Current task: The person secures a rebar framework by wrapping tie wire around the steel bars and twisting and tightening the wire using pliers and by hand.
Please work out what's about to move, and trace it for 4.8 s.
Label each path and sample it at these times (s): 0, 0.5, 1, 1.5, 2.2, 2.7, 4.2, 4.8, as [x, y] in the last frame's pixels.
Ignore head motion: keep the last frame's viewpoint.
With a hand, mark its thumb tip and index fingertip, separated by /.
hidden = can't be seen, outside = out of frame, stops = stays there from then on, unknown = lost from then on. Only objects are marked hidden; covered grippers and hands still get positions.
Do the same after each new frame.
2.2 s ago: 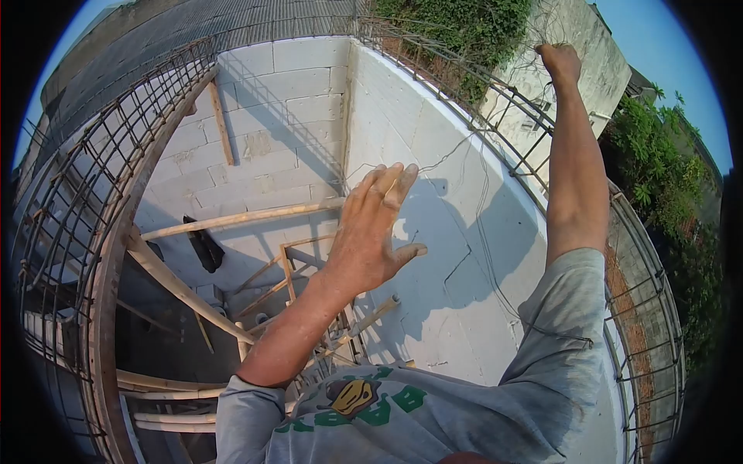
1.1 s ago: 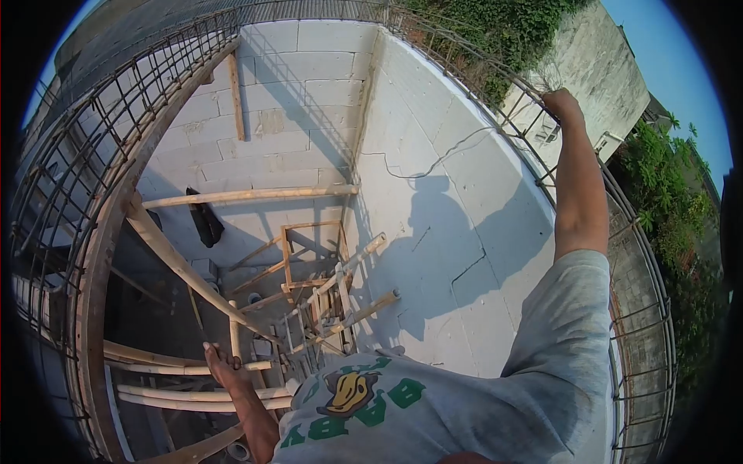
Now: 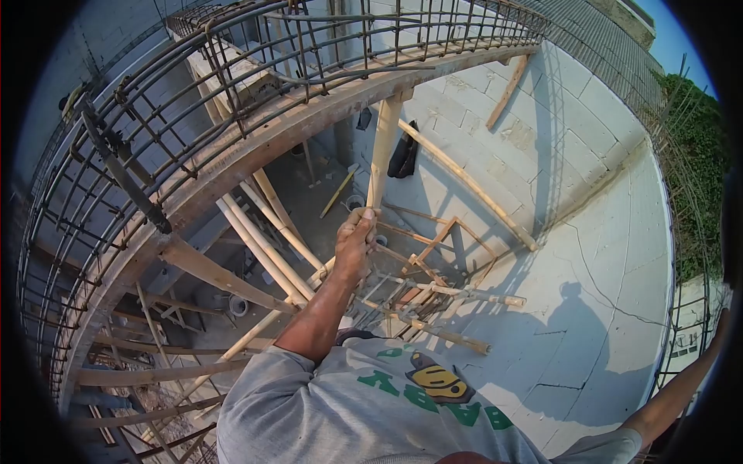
short piece of tie wire: hidden hidden [372, 198] [349, 206] [342, 74] [320, 7] [360, 21] [325, 20]
left hand: [369, 212]/[379, 213] [368, 206]/[380, 207] [360, 221]/[377, 221] [371, 239]/[377, 234] [325, 86]/[321, 88] [288, 13]/[279, 22] [284, 37]/[283, 31] [293, 35]/[298, 35]

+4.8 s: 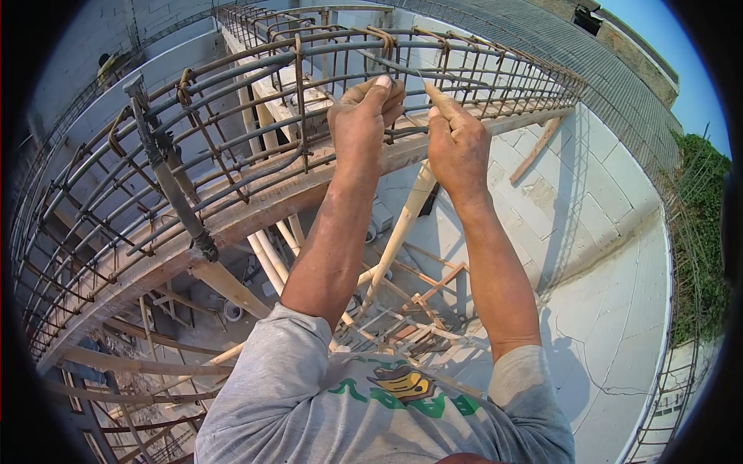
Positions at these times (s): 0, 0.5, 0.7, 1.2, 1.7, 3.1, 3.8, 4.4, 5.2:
short piece of tie wire: [420, 77] [424, 78] [420, 79] [407, 81] [408, 87] [424, 71] [425, 64] [422, 76] [427, 77]
left hand: [385, 83]/[386, 81] [392, 82]/[395, 86] [397, 84]/[402, 88] [406, 92]/[406, 88] [398, 107]/[399, 87] [396, 75]/[397, 83] [389, 82]/[384, 76] [385, 81]/[382, 77] [383, 85]/[379, 76]
right hand: [436, 111]/[431, 89] [443, 114]/[437, 89] [430, 121]/[427, 92] [389, 129]/[395, 118] [420, 104]/[418, 92] [452, 91]/[439, 77] [449, 78]/[439, 63] [447, 96]/[437, 81] [454, 92]/[445, 81]

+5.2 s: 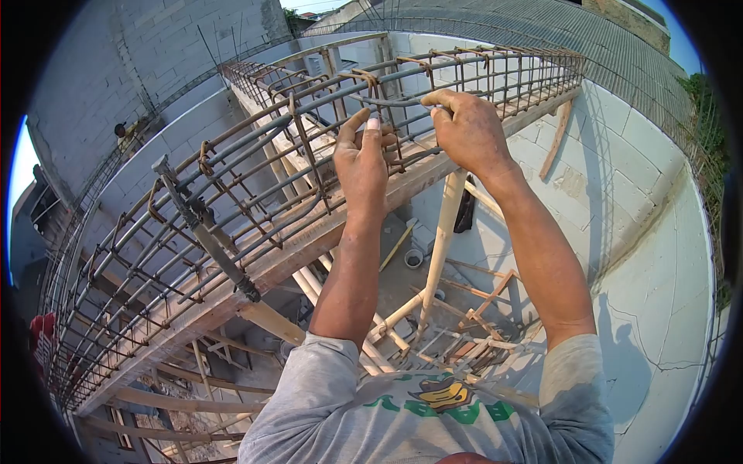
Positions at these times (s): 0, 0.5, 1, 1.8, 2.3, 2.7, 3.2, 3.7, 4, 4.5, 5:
short piece of tie wire: [412, 104] [421, 118] [409, 88] [368, 72] [362, 74] hidden hidden hidden hidden hidden [379, 95]
left hand: [374, 123]/[372, 115] [347, 71]/[333, 65] [332, 73]/[307, 89] [351, 64]/[319, 88] [353, 64]/[319, 77] [351, 67]/[316, 78] [341, 69]/[309, 76] [343, 67]/[316, 73] [348, 68]/[321, 77] [391, 101]/[369, 92] [370, 103]/[366, 105]
right hand: [440, 113]/[430, 103] [440, 121]/[436, 113] [428, 96]/[427, 82] [392, 59]/[389, 60] [384, 54]/[380, 80] [373, 58]/[372, 79] [376, 63]/[370, 78] [374, 65]/[374, 79] [379, 65]/[380, 77] [373, 62]/[378, 82] [370, 56]/[380, 82]

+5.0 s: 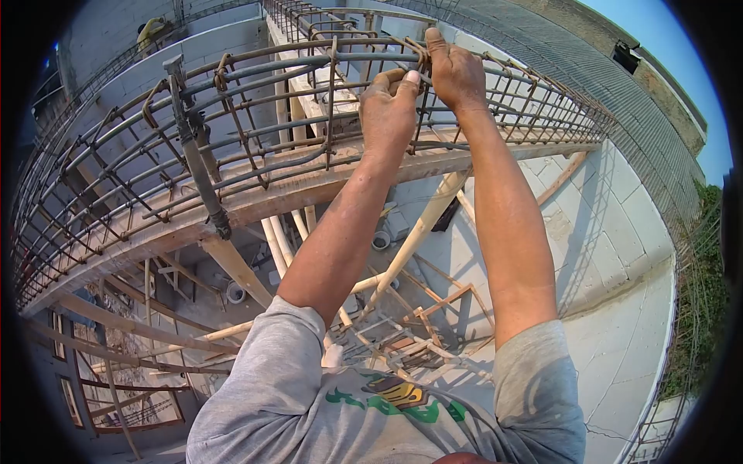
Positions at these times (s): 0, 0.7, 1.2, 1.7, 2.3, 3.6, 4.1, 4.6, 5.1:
short piece of tie wire: [423, 72] [441, 70] [442, 77] [436, 66] [438, 88] [416, 81] [417, 84] [417, 86] [431, 85]
left hand: [412, 76]/[405, 76] [416, 85]/[408, 77] [421, 90]/[407, 77] [423, 92]/[414, 78] [424, 93]/[422, 88] [424, 102]/[413, 83] [427, 114]/[411, 92] [410, 97]/[407, 96] [416, 85]/[420, 94]
right hand: [432, 32]/[427, 61] [450, 70]/[456, 68] [460, 75]/[457, 71] [460, 69]/[452, 64] [448, 123]/[445, 96] [424, 91]/[423, 80] [423, 89]/[426, 82] [426, 88]/[438, 90] [427, 102]/[431, 95]

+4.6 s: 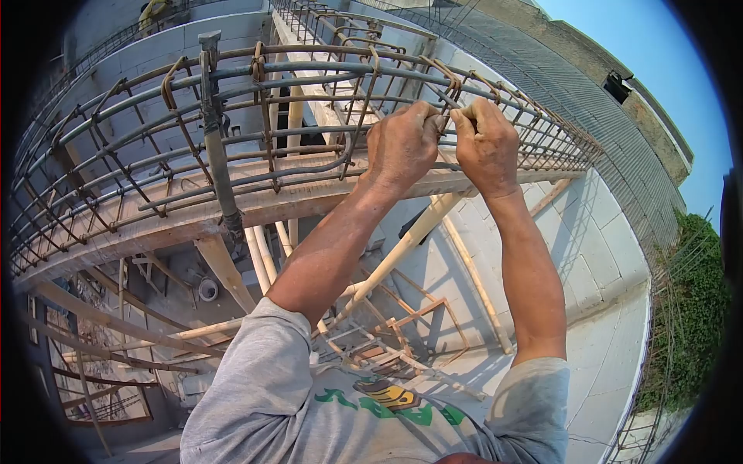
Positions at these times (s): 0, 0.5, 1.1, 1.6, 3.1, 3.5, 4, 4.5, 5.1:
long-handled metal pliers: [217, 137] [217, 137] [217, 137] [213, 127] [444, 182] [455, 187] [479, 192] [499, 176] [500, 170]
short piece of tie wire: [447, 111] [461, 113] [464, 132] [463, 145] [455, 117] [459, 116] [457, 117] [460, 115] [461, 111]
left hand: [438, 121]/[433, 119] [449, 112]/[449, 120] [461, 142]/[458, 125] [469, 159]/[477, 158] [476, 288]/[468, 276] [472, 286]/[467, 266] [451, 161]/[488, 174] [491, 141]/[509, 161] [469, 71]/[439, 70]
right hand: [456, 115]/[468, 120] [453, 128]/[460, 123] [467, 153]/[468, 141] [196, 184]/[235, 181] [433, 211]/[422, 185] [455, 194]/[436, 192] [499, 187]/[476, 201] [495, 237]/[533, 206] [524, 220]/[530, 193]

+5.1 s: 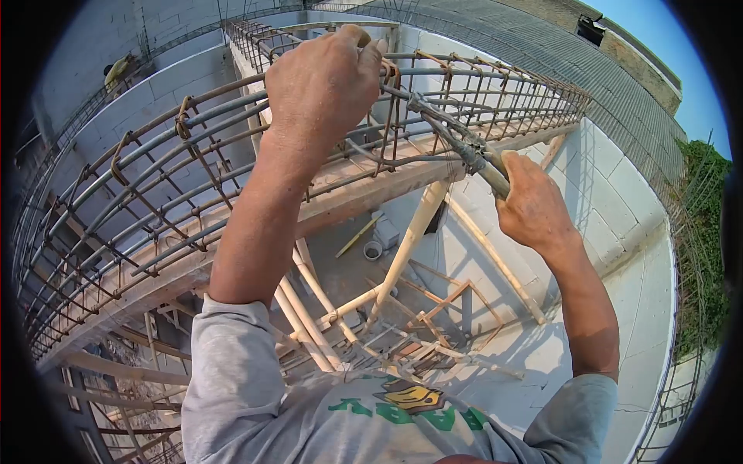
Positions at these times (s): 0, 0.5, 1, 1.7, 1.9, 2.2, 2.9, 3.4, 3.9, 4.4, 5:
long-handled metal pliers: [468, 148] [462, 137] [465, 145] [461, 141] [460, 141] [458, 143] [458, 182] [471, 158] [469, 143] [462, 176] [494, 159]
left hand: [388, 55]/[363, 63] [380, 66]/[350, 91] [402, 99]/[358, 80] [397, 101]/[358, 81] [399, 97]/[354, 83] [396, 96]/[355, 90] [433, 141]/[385, 116] [477, 137]/[493, 154] [484, 123]/[488, 140] [450, 133]/[466, 158] [473, 118]/[478, 132]
right hand: [509, 197]/[508, 166] [491, 159]/[482, 133] [484, 185]/[482, 159] [479, 176]/[471, 160] [477, 169]/[472, 157] [473, 187]/[468, 174] [489, 195]/[457, 226] [477, 227]/[503, 186] [504, 188]/[499, 161] [477, 229]/[462, 231] [495, 202]/[501, 179]

